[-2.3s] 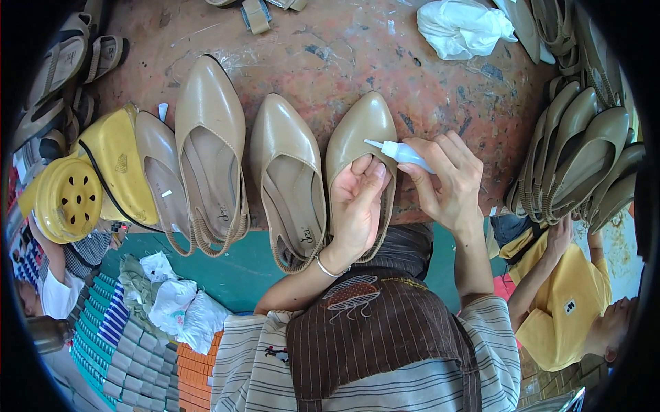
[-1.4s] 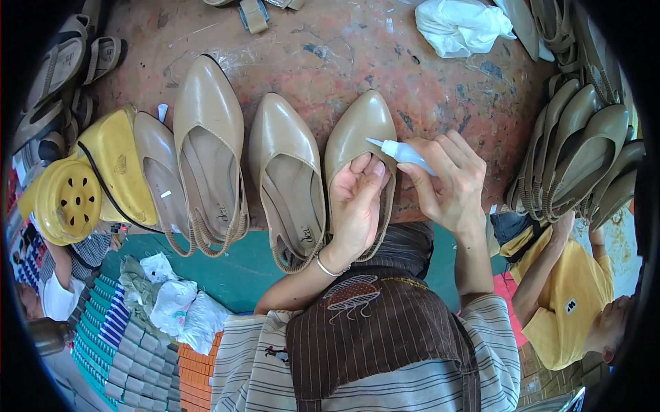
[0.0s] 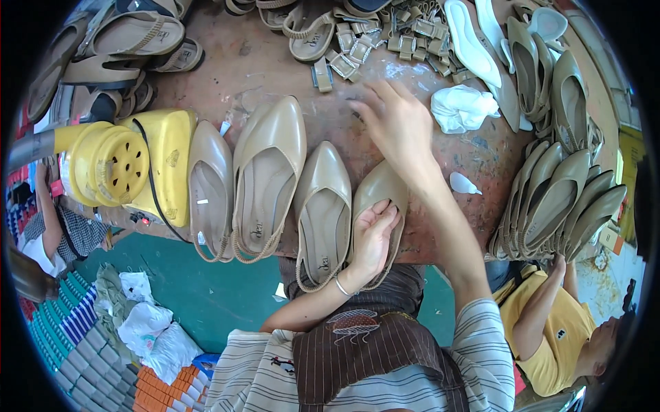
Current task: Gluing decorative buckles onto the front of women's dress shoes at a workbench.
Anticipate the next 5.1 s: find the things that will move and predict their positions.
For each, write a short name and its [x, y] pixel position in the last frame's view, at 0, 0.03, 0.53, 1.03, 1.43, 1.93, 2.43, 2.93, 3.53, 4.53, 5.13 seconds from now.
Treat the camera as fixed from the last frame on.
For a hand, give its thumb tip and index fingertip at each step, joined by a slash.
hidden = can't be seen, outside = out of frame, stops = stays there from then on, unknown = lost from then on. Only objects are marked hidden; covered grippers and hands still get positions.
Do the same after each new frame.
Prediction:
small white glue bottle: [463, 184] [463, 184] [463, 184] [463, 184] [463, 184] [463, 184] [463, 184] [463, 184] [462, 182] [395, 210] [393, 208]
beige slingback shoe: [379, 206] [380, 206] [378, 201] [377, 203] [377, 203] [377, 207] [437, 272] hidden hidden hidden hidden
beige slingback shoe: [323, 214] [323, 214] [323, 214] [323, 214] [323, 214] [323, 214] [334, 217] [345, 220] [361, 196] [358, 212] [359, 211]
beige rhinestone bow buckle: [344, 67] [344, 67] [341, 63] [395, 176] [390, 185] [389, 189] [425, 300] hidden hidden hidden hidden
left hand: [390, 211]/[389, 201] [390, 210]/[390, 201] [387, 205]/[386, 199] [383, 207]/[387, 197] [384, 207]/[391, 198] [388, 190]/[391, 184] [390, 260]/[377, 184] unknown
right hand: [364, 110]/[375, 94] [354, 99]/[365, 82] [352, 71]/[367, 52] [407, 192]/[413, 172] [404, 198]/[406, 179] [407, 203]/[407, 185] [374, 214]/[379, 193] [362, 234]/[383, 193] [443, 179]/[459, 169] [389, 221]/[398, 206] [389, 219]/[397, 205]

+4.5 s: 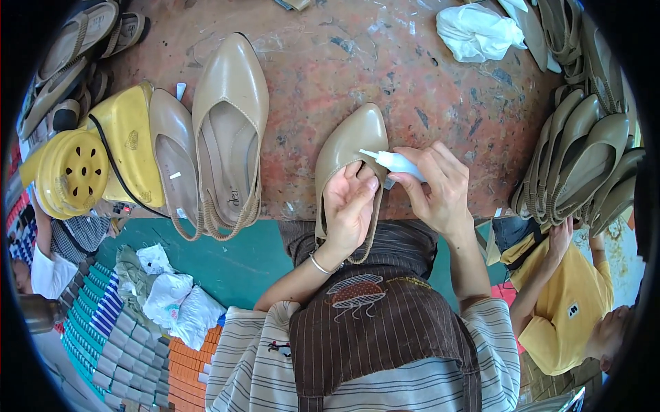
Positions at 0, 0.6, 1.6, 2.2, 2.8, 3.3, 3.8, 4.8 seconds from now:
small white glue bottle: [397, 163] [395, 161] [407, 163] [475, 122] stops
beige rhinestone bow buckle: [294, 3] [294, 3] [294, 3] [294, 3] [358, 20] [367, 148] [363, 145] hidden
left hand: [375, 186]/[366, 144] [376, 177]/[370, 154] [372, 179]/[367, 156] [368, 180]/[362, 163] [365, 168]/[364, 166] [357, 162]/[365, 159] [357, 162]/[365, 154] unknown
right hand: [393, 173]/[403, 155] [392, 171]/[401, 154] [403, 174]/[411, 160] [480, 152]/[506, 143] [376, 22]/[371, 23] [385, 144]/[380, 140] [381, 145]/[382, 142] [249, 165]/[270, 160]

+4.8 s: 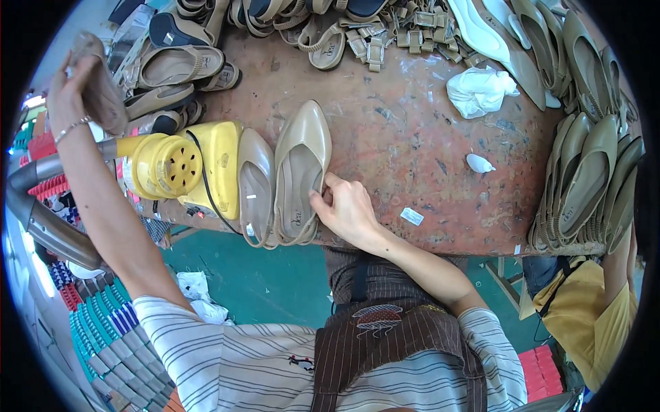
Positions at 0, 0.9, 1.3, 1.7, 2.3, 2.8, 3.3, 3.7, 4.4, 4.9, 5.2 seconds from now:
small white glue bottle: [478, 163] [478, 163] [478, 163] [478, 163] [478, 163] [478, 163] [478, 163] [451, 185] [410, 187] stops
beige slingback shoe: [303, 170] [384, 212] [386, 201] [380, 198] [381, 199] [385, 201] [384, 196] stops
crumpled white cloth: [480, 92] [480, 92] [560, 146] [404, 208] [399, 206] [519, 118] [498, 112] stops
left hand: [59, 63]/[65, 56] [373, 234]/[355, 199] [397, 222]/[381, 185] [389, 228]/[381, 190] [388, 228]/[381, 189] [390, 222]/[383, 194] [396, 217]/[383, 194] [398, 218]/[388, 184] stops
right hand: [311, 194]/[327, 193] [531, 129]/[521, 96] [535, 154]/[557, 127] [418, 215]/[410, 194] [415, 215]/[407, 194] [517, 132]/[534, 111] [472, 175]/[491, 156] [444, 190]/[449, 180] [421, 199]/[423, 187] stops

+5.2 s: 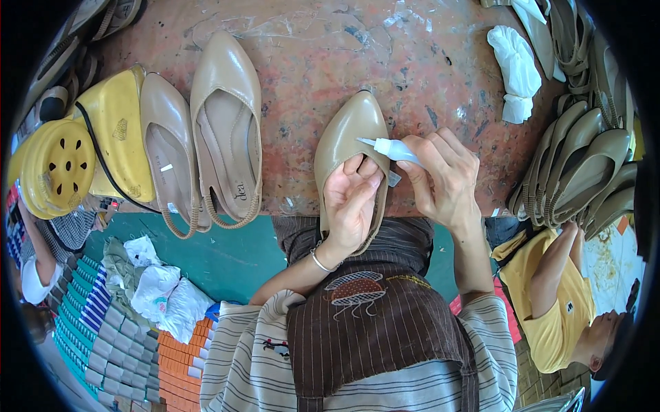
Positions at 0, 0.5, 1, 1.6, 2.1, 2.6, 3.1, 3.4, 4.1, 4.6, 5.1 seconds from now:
small white glue bottle: [395, 150] [415, 151] [442, 97] [442, 97] [442, 97] [442, 97] [442, 97] [442, 97] [442, 97] [438, 97] [439, 165]
beige slingback shoe: [226, 129] [226, 129] [226, 129] [226, 129] [226, 129] [226, 129] [226, 129] [226, 129] [226, 129] [226, 129] [321, 145]
beige rhinestone bow buckle: hidden hidden hidden outside [368, 139] [367, 139] [365, 137] [366, 139] hidden hidden hidden
left hand: [376, 179]/[365, 135] [375, 181]/[366, 148] [369, 181]/[352, 177] [372, 171]/[360, 165] [362, 158]/[365, 157] [362, 158]/[367, 155] [367, 144]/[369, 135] [366, 142]/[367, 129] unknown
right hand: [402, 162]/[408, 146] [416, 158]/[419, 144] [472, 111]/[474, 80] [502, 17]/[502, 12] [397, 136]/[392, 139] [396, 132]/[392, 134] [396, 131]/[393, 131] [398, 143]/[406, 150] [439, 125]/[472, 99] [426, 104]/[441, 91] [423, 159]/[429, 144]

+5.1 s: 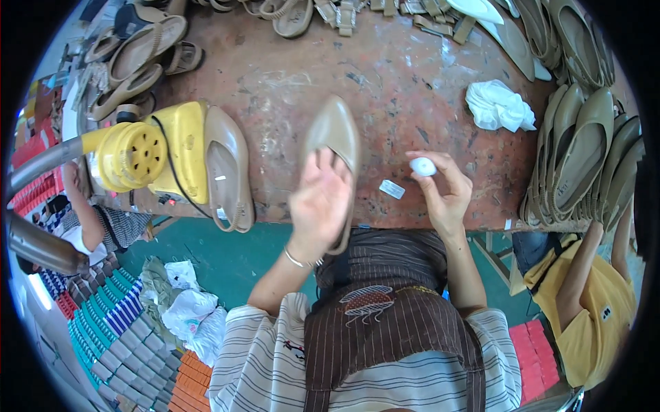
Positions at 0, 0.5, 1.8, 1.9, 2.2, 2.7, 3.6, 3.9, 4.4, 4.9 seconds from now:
small white glue bottle: [422, 166] [395, 169] [385, 163] [385, 163] [401, 159] [401, 96] stops
beige slingback shoe: [332, 160] [356, 177] [355, 177] [355, 177] [356, 176] [357, 179] [355, 178] [354, 178] [354, 177] [348, 204]
beige rhinestone bow buckle: [433, 26] [433, 26] [433, 26] [433, 26] [433, 26] [433, 26] [365, 159] [364, 158] [363, 156] [353, 196]
left hand: [323, 171]/[314, 162] [379, 181]/[370, 178] [383, 177]/[374, 179] [383, 177]/[374, 180] [382, 177]/[371, 181] [377, 188]/[362, 189] [371, 177]/[374, 165] [370, 176]/[374, 164] [367, 165]/[373, 156] [351, 201]/[358, 186]
right hand: [417, 170]/[419, 154] [400, 180]/[400, 161] [399, 176]/[398, 161] [399, 176]/[399, 161] [407, 172]/[406, 156] [432, 108]/[420, 86] [385, 156]/[382, 154] [382, 155]/[382, 154] [382, 156]/[389, 158] [435, 152]/[428, 152]

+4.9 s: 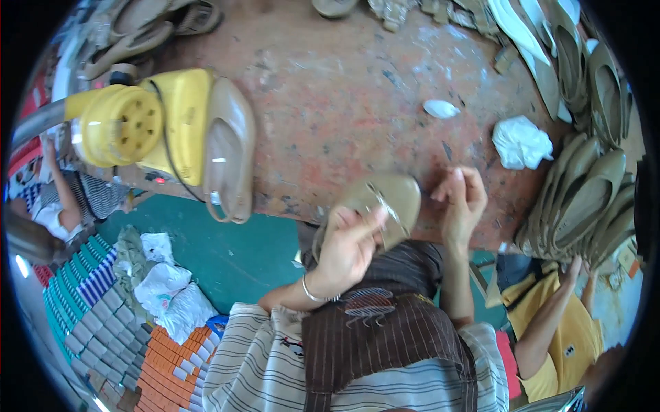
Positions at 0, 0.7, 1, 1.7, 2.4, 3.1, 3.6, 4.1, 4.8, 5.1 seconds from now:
small white glue bottle: [440, 108] [440, 108] [440, 108] [447, 117] [416, 182] [412, 181] [416, 183] [417, 184] [443, 108] [443, 108]
beige slingback shoe: [230, 149] [230, 149] [235, 132] [373, 186] [381, 188] [380, 188] [380, 187] [379, 188] [377, 193] [381, 193]
left hand: [375, 211]/[383, 196] [152, 39]/[135, 28] [262, 164]/[244, 136] [375, 198]/[370, 169] [393, 213]/[391, 172] [394, 211]/[389, 167] [392, 210]/[390, 181] [392, 210]/[390, 170] [384, 210]/[382, 181] [381, 204]/[367, 195]
right hand: [456, 171]/[448, 169] [453, 172]/[452, 164] [449, 134]/[476, 114] [436, 121]/[444, 111] [415, 194]/[421, 177] [414, 194]/[420, 180] [417, 196]/[423, 180] [417, 195]/[423, 184] [443, 122]/[445, 97] [484, 45]/[489, 30]

